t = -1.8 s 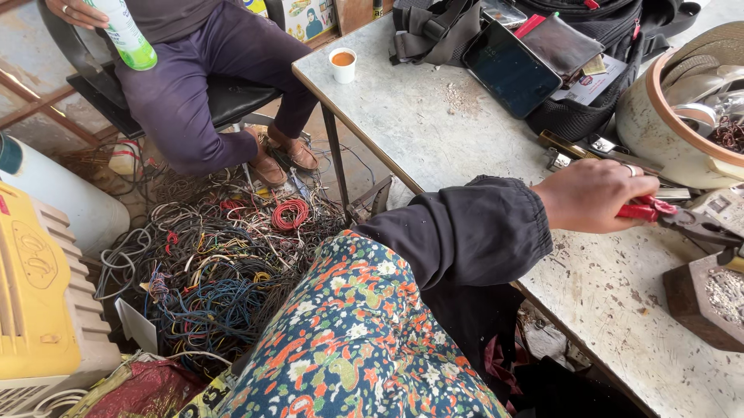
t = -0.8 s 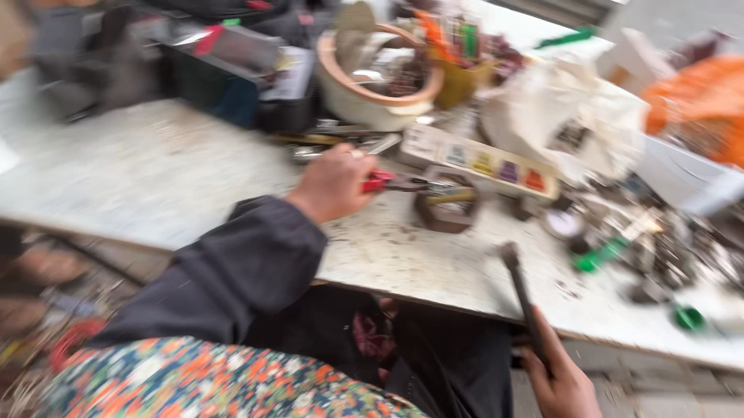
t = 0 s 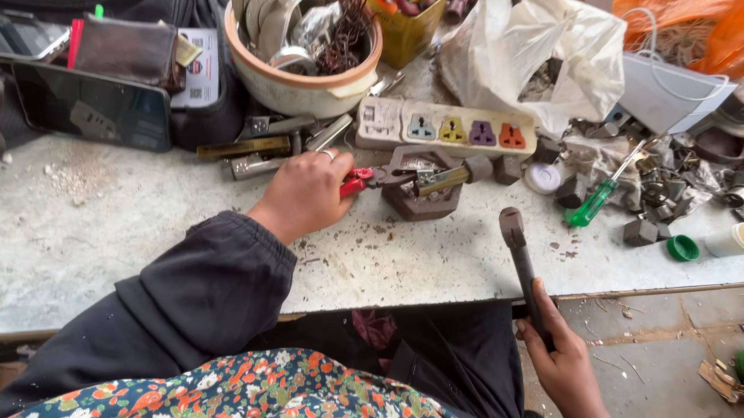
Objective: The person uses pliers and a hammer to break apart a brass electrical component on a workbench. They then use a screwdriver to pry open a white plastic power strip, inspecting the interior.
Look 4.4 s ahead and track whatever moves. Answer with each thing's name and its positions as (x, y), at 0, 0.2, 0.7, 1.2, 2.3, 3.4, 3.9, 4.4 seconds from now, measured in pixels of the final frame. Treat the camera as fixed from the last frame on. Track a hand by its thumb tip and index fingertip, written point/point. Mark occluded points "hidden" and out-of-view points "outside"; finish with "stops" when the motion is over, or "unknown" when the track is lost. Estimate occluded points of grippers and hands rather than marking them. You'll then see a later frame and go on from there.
claw hammer: (523, 267) (522, 266) (521, 266) (519, 265) (518, 265) (518, 264) (465, 272) (422, 276)
right hand: (525, 329)/(539, 284) (527, 329)/(538, 284) (522, 325)/(534, 281) (519, 324)/(533, 279) (516, 326)/(532, 278) (515, 324)/(531, 277) (498, 339)/(486, 298) (476, 327)/(460, 295)

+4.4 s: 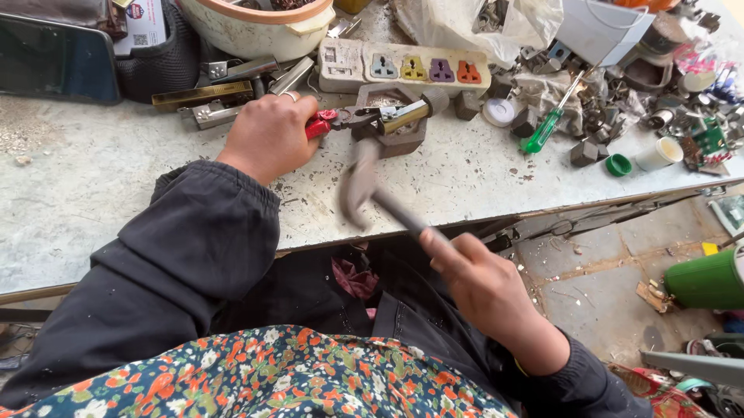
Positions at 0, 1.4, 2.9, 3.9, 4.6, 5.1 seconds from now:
claw hammer: (399, 212) (444, 160) (579, 181) (492, 198) stops
brass electrical component: (408, 114) (425, 110) (408, 121) (404, 116) stops
left hand: (316, 130)/(305, 116) (297, 123)/(301, 122) (286, 125)/(289, 124) (328, 146)/(295, 132) stops
right hand: (451, 254)/(436, 225) (483, 216)/(471, 187) (539, 235)/(544, 193) (501, 252)/(501, 213) (497, 252)/(499, 212) (494, 252)/(497, 211)

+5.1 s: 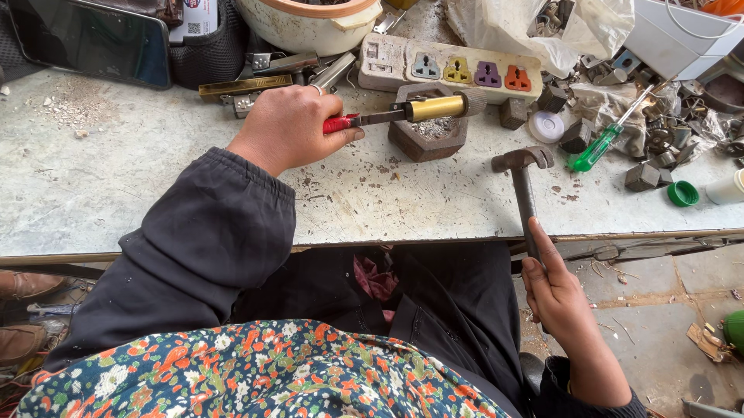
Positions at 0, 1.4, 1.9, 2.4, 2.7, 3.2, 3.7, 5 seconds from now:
right hand: (524, 264)/(532, 221) (521, 263)/(528, 221) (512, 268)/(530, 218) (514, 270)/(530, 219) (511, 270)/(528, 221) (511, 272)/(528, 222) (505, 271)/(525, 224) (525, 272)/(543, 223)

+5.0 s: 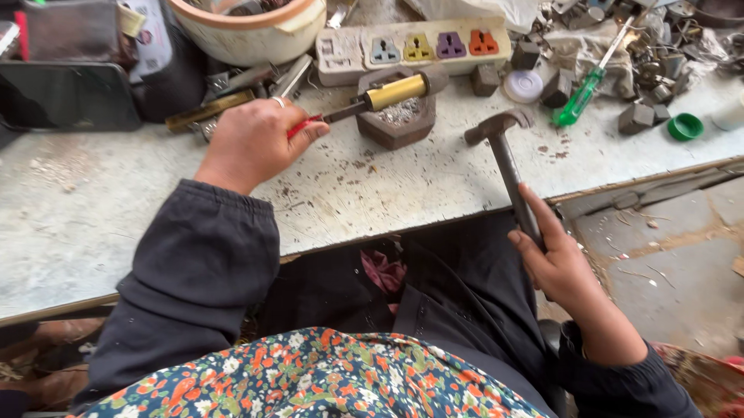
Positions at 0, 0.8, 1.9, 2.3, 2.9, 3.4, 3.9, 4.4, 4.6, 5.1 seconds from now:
red-handled pliers: (322, 118) (314, 119) (311, 105) (310, 109) (310, 113) (305, 108) (301, 111) (301, 111) (306, 106) (307, 107)
claw hammer: (509, 172) (556, 89) (468, 196) (414, 237) (490, 120) (487, 125) (488, 120) (477, 119) (499, 134) (477, 145)
brass electrical component: (401, 91) (391, 88) (395, 83) (400, 86) (394, 107) (388, 103) (388, 102) (372, 103) (375, 99) (380, 96)
left hand: (327, 132)/(299, 129) (322, 126)/(289, 128) (302, 123)/(293, 103) (292, 117)/(289, 104) (282, 114)/(284, 110) (281, 110)/(283, 102) (286, 109)/(279, 97) (277, 110)/(277, 100) (282, 113)/(279, 102) (290, 124)/(288, 104)
right hand: (514, 241)/(524, 188) (600, 167)/(592, 134) (498, 251)/(492, 208) (462, 246)/(451, 234) (494, 188)/(488, 157) (495, 197)/(495, 168) (500, 178)/(502, 133) (492, 181)/(489, 134) (502, 193)/(512, 141) (486, 200)/(498, 151)

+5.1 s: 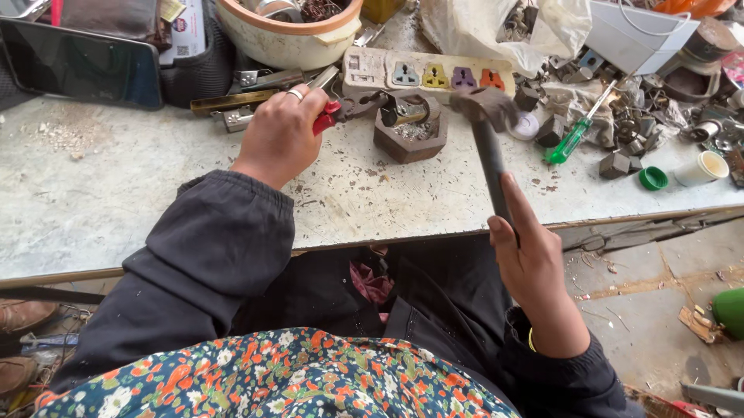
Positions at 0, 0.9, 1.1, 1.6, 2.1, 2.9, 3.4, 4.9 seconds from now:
red-handled pliers: (337, 110) (339, 113) (338, 110) (335, 110) (342, 120) (341, 120) (344, 123) (343, 127)
claw hammer: (493, 168) (527, 126) (462, 136) (508, 159) (634, 132) (487, 142) (490, 201) (447, 171)
brass electrical component: (407, 111) (409, 112) (411, 111) (415, 110) (423, 117) (420, 119) (423, 124) (429, 122)
left hand: (317, 124)/(321, 104) (311, 115)/(317, 107) (308, 114)/(316, 108) (309, 115)/(314, 104) (320, 119)/(320, 114) (315, 119)/(320, 116) stops
right hand: (495, 219)/(512, 176) (516, 189)/(533, 146) (485, 191)/(486, 145) (510, 205)/(522, 162) (585, 210)/(626, 157) (509, 195)/(522, 163) (494, 243)/(508, 198) (466, 216)/(451, 186)

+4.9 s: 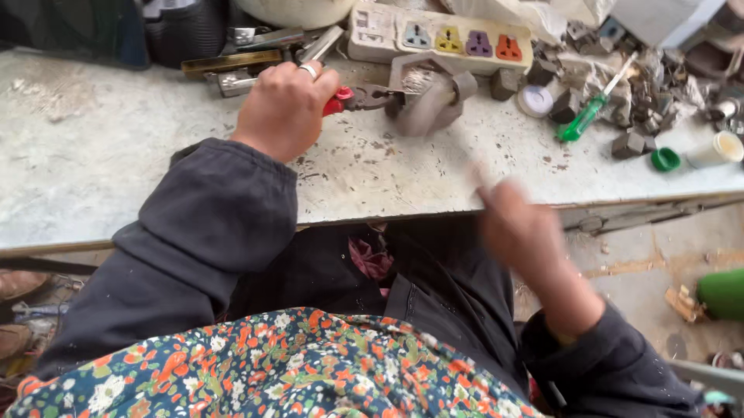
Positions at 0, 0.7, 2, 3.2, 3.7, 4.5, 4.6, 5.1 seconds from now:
claw hammer: (463, 151) (467, 153) (504, 120) (519, 183) stops
brass electrical component: (442, 95) (449, 92) (433, 99) (428, 102) (429, 104) (438, 113) stops
left hand: (322, 89)/(322, 91) (321, 92)/(323, 94) (315, 94)/(323, 85) (310, 106)/(318, 90) (311, 107)/(317, 93) (316, 104)/(327, 92) stops
right hand: (481, 200)/(467, 167) (486, 203)/(477, 169) (541, 187)/(544, 158) (521, 238)/(530, 196) (518, 238)/(530, 194) (517, 236)/(529, 191) (516, 236)/(528, 191) (510, 236)/(529, 188)

